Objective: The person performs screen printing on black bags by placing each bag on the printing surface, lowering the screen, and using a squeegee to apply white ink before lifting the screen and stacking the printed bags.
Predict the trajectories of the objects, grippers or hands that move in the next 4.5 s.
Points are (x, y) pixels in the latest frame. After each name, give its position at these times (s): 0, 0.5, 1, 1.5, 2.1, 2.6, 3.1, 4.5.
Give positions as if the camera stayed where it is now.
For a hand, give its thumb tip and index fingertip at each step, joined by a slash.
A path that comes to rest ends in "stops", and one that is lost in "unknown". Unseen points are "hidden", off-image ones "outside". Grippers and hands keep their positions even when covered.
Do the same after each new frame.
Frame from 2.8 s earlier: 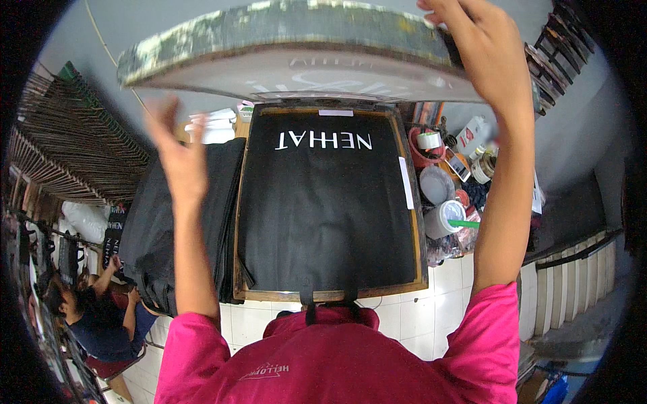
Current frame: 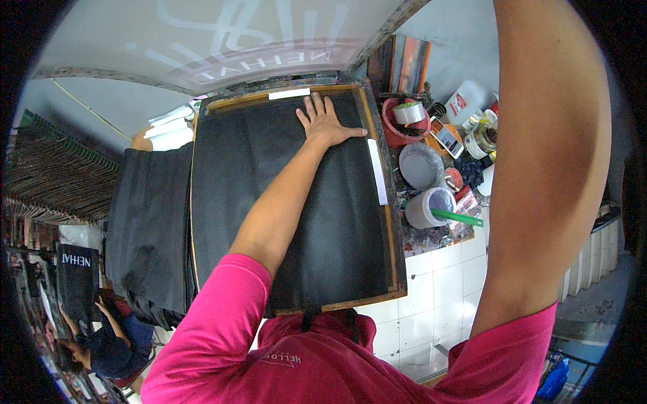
screen printing frame: hidden hidden (233, 34) (278, 198) (279, 190) (280, 191) (259, 181) (271, 188)
wooden squeegee: hidden hidden hidden (258, 89) (283, 116) (285, 137) (285, 87) (283, 141)
left hand: (367, 137)/(326, 96) (369, 133)/(327, 95) (308, 85)/(298, 73) (244, 315)/(252, 309) (249, 307)/(261, 310) (250, 309)/(263, 323) (205, 177)/(207, 173) (207, 273)/(177, 238)

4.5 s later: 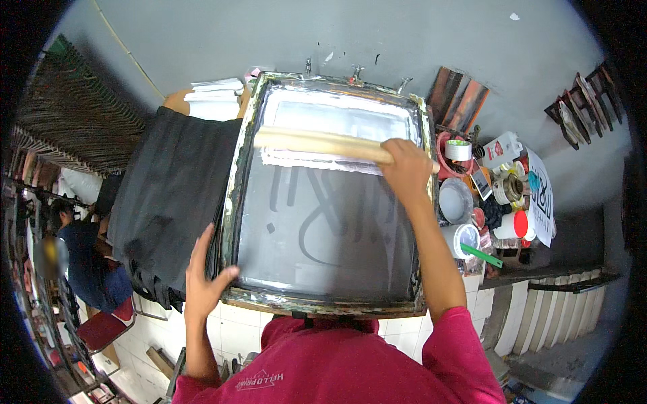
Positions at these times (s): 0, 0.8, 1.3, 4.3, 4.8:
screen printing frame: (332, 194) (329, 195) (275, 206) hidden hidden
wooden squeegee: (346, 147) (344, 86) (344, 119) hidden hidden
black tote bag: (174, 194) (174, 194) (174, 194) (330, 208) (333, 207)
left hand: (241, 267)/(212, 223) (250, 306)/(193, 264) (106, 176)/(81, 132) (415, 163)/(387, 114) (416, 160)/(383, 111)
right hand: (378, 159)/(385, 147) (380, 81)/(396, 58) (540, 211)/(543, 129) unknown

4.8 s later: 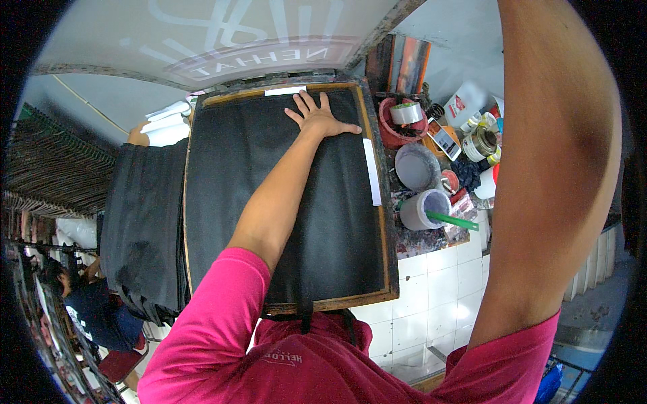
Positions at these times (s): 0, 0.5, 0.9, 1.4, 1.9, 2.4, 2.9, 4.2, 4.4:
screen printing frame: hidden (225, 38) (262, 193) (272, 195) (269, 191) (254, 189) (265, 189) (275, 187) (273, 189)
wooden squeegee: hidden hidden (232, 88) (272, 87) (279, 110) (267, 85) (267, 103) (279, 103) (281, 108)
left hand: (360, 134)/(319, 94) (256, 84)/(268, 69) (216, 316)/(232, 315) (233, 302)/(254, 310) (222, 299)/(235, 319) (180, 265)/(176, 256) (178, 260)/(171, 252) (174, 260)/(177, 255) (175, 260)/(178, 253)

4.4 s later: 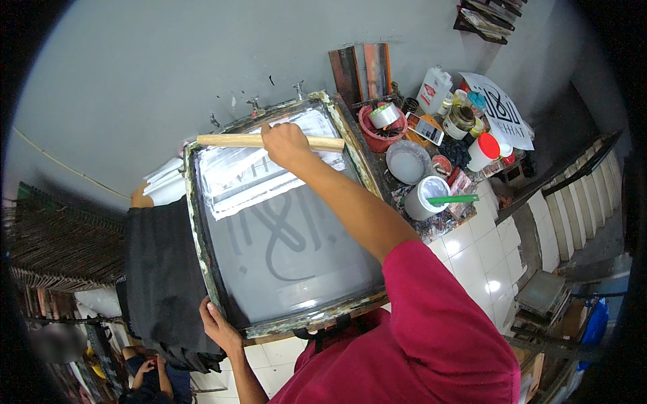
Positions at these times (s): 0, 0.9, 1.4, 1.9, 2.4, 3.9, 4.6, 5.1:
screen printing frame: (285, 218) (276, 222) (276, 218) (261, 217) (261, 217) (281, 220) (253, 231) (176, 130)
wooden squeegee: (271, 142) (276, 169) (272, 162) (261, 118) (266, 135) (258, 124) (210, 146) hidden
left hand: (209, 304)/(210, 298) (215, 303)/(211, 298) (218, 303)/(211, 298) (198, 199)/(179, 183) (221, 159)/(213, 151) (261, 346)/(207, 319) (232, 356)/(167, 332) (168, 221)/(134, 212)
right hand: (274, 145)/(272, 132) (286, 174)/(285, 160) (280, 161)/(279, 154) (269, 121)/(274, 103) (278, 140)/(294, 120) (277, 128)/(284, 108) (285, 110)/(280, 64) outside

